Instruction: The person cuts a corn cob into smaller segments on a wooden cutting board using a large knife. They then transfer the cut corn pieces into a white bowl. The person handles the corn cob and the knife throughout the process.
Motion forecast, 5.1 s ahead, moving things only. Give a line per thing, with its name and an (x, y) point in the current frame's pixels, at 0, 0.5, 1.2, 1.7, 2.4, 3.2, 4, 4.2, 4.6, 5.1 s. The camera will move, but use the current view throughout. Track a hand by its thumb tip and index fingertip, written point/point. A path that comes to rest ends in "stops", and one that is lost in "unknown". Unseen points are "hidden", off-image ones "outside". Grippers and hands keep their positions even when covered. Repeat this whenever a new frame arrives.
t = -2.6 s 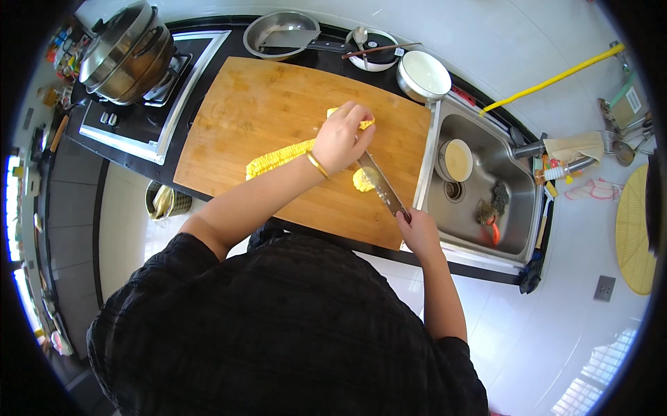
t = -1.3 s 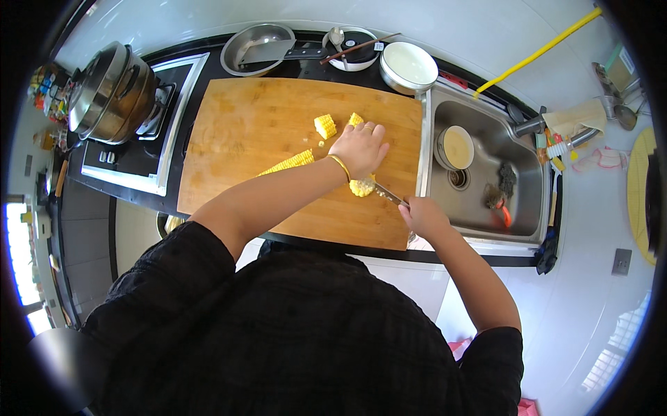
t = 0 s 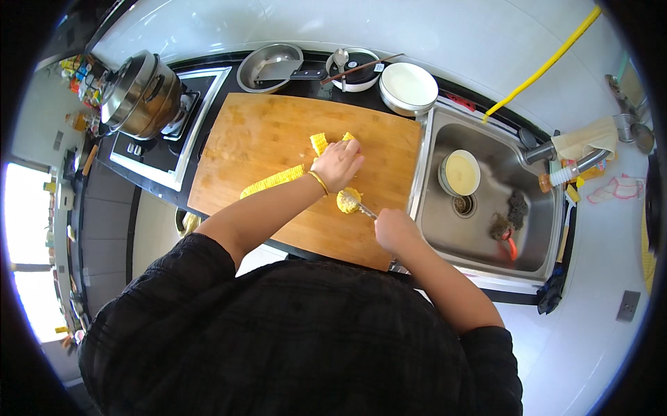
cleaver with wooden handle: (363, 208) (364, 209) (366, 211) (361, 209) (382, 194) (404, 190) (410, 196) (412, 200) (415, 204) (403, 188)
white bowl with dark rim: (410, 85) (410, 85) (410, 85) (410, 85) (410, 85) (410, 85) (410, 85) (410, 85) (411, 87) (336, 87)
short corn segment: (348, 201) (348, 201) (348, 201) (348, 201) (348, 201) (357, 179) (412, 90) (411, 94) (412, 93) (346, 95)
left hand: (362, 160)/(357, 153) (362, 161)/(358, 153) (368, 163)/(366, 154) (364, 163)/(363, 153) (325, 126)/(323, 123) (359, 189)/(361, 159) (408, 96)/(407, 79) (388, 89)/(376, 82) (391, 88)/(387, 94) (307, 99)/(310, 100)
right hand: (381, 225)/(385, 229) (381, 225)/(385, 230) (380, 228)/(385, 233) (376, 229)/(382, 234) (390, 226)/(397, 233) (402, 222)/(404, 234) (407, 229)/(408, 239) (407, 230)/(409, 241) (407, 236)/(407, 248) (401, 222)/(403, 237)

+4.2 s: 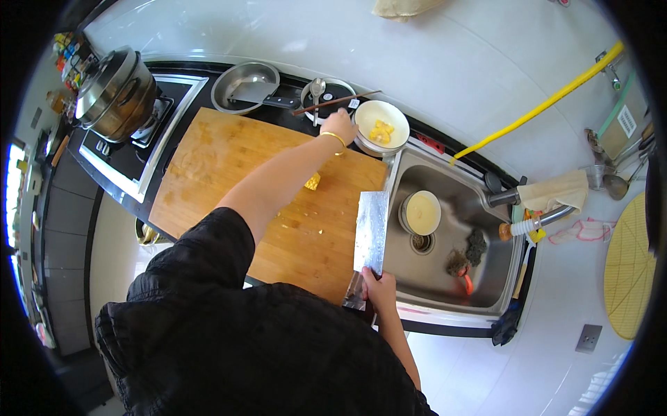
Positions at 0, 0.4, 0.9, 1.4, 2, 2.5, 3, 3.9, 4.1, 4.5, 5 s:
cleaver with wooden handle: (370, 239) (372, 244) (362, 228) (348, 219) (358, 235) (332, 240) (338, 245) (338, 244) (341, 243) (336, 242) (334, 242)
white bowl with dark rim: (380, 125) (382, 126) (305, 124) (228, 152) stops
short corn segment: (381, 132) (382, 131) (315, 132) (237, 155) stops
short corn segment: (284, 178) (284, 178) (284, 178) (284, 178) (317, 213) (314, 238) stops
left hand: (359, 126)/(347, 117) (362, 124)/(357, 129) (275, 131)/(279, 132) (217, 163)/(212, 169) (313, 221)/(314, 201) (295, 198)/(289, 188) (336, 210)/(327, 199) (332, 204)/(321, 199) (336, 203)/(324, 200) (330, 202)/(320, 198) (319, 203)/(312, 190)
right hand: (364, 269)/(364, 279) (363, 274)/(363, 286) (357, 261)/(359, 276) (345, 253)/(348, 265) (355, 268)/(358, 279) (351, 266)/(360, 271) (351, 261)/(360, 265) (351, 258)/(362, 261) (352, 257)/(364, 260) (349, 256)/(360, 258) (344, 256)/(358, 259)

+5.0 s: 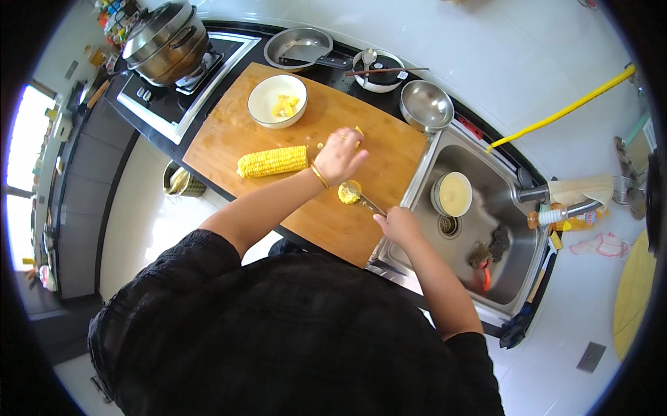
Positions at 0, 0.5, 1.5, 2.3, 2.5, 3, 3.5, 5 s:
cleaver with wooden handle: (368, 203) (392, 185) (408, 190) (373, 193) (370, 193) (369, 192) (368, 198) (375, 169)
short corn segment: (349, 192) (356, 189) (269, 107) stops
short corn segment: (357, 133) (357, 133) (362, 140) (346, 183) (346, 183) (346, 183) (346, 183) (277, 88)
left hand: (362, 154)/(357, 142) (360, 197)/(357, 177) (369, 145)/(360, 134) (360, 132)/(356, 126) (385, 145)/(377, 135) (380, 154)/(371, 147) (380, 160)/(370, 153) (277, 92)/(277, 79)
right hand: (376, 218)/(388, 224) (394, 215)/(397, 227) (394, 220)/(393, 232) (380, 217)/(389, 227) (377, 216)/(387, 226) (378, 210)/(385, 216) (376, 216)/(386, 224) (370, 200)/(374, 220)

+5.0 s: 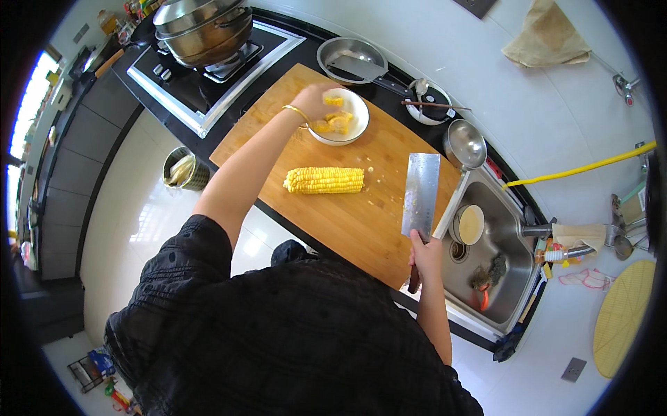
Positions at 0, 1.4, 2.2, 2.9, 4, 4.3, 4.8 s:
cleaver with wooden handle: (420, 201) (420, 212) (411, 208) (407, 202) (404, 220) (402, 207) (406, 200)
long corn cob: (324, 181) (376, 208) (368, 209) (376, 207) (372, 213) (372, 213) (372, 206)
left hand: (333, 106)/(332, 91) (378, 210)/(378, 198) (380, 218)/(380, 204) (389, 200)/(384, 182) (440, 202)/(443, 179) (411, 200)/(417, 168) (375, 221)/(380, 198)
right hand: (413, 229)/(413, 247) (424, 244)/(426, 256) (418, 236)/(426, 251) (413, 229)/(417, 241) (399, 241)/(402, 249) (399, 235)/(403, 244) (412, 229)/(414, 245)

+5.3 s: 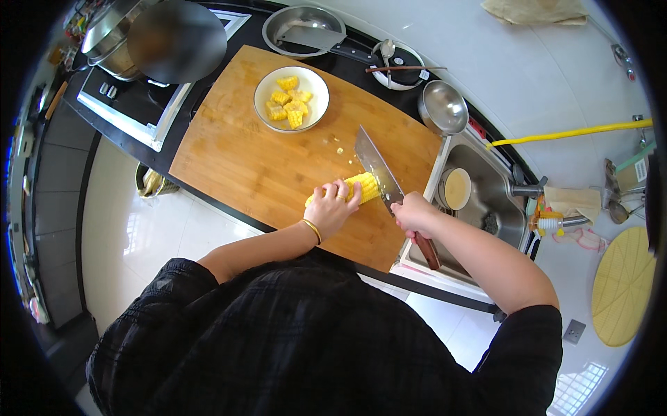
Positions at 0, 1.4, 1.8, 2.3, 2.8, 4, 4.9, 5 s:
cleaver with wooden handle: (382, 175) (378, 174) (377, 166) (393, 191) (388, 188) (381, 184) (370, 177) (368, 175)
left hand: (352, 207)/(356, 184) (353, 211)/(355, 187) (355, 203)/(355, 180) (360, 203)/(356, 178) (362, 208)/(359, 183) (342, 196)/(334, 178) (346, 200)/(339, 186) (347, 201)/(340, 187)
right hand: (392, 201)/(400, 220) (388, 205)/(393, 219) (383, 197)/(389, 209) (402, 229)/(406, 235) (394, 218)/(401, 238) (391, 220)/(397, 241) (381, 209)/(389, 229) (378, 207)/(387, 227)

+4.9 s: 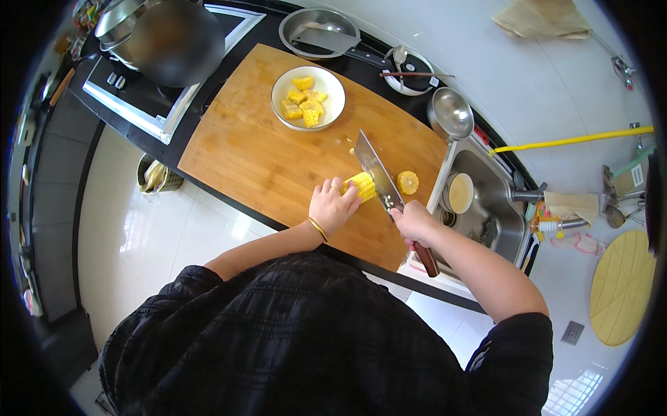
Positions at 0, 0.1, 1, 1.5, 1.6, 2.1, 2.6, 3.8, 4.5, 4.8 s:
cleaver with wooden handle: (381, 178) (379, 176) (383, 189) (381, 190) (380, 194) (374, 174) (371, 162) (384, 180) (374, 177) (375, 166)
left hand: (358, 200)/(351, 186) (359, 200)/(352, 187) (397, 157)/(396, 140) (396, 161)/(401, 140) (394, 169)/(399, 150) (356, 195)/(344, 176) (361, 198)/(353, 179) (362, 194)/(354, 179) (357, 193)/(348, 177) (353, 179)/(342, 169)
right hand: (391, 209)/(399, 229) (389, 207)/(397, 226) (388, 210)/(392, 223) (382, 210)/(386, 220) (382, 213)/(386, 223) (383, 206)/(386, 218) (385, 192)/(392, 206) (391, 215)/(403, 230) (385, 217)/(393, 231) (383, 207)/(392, 218)

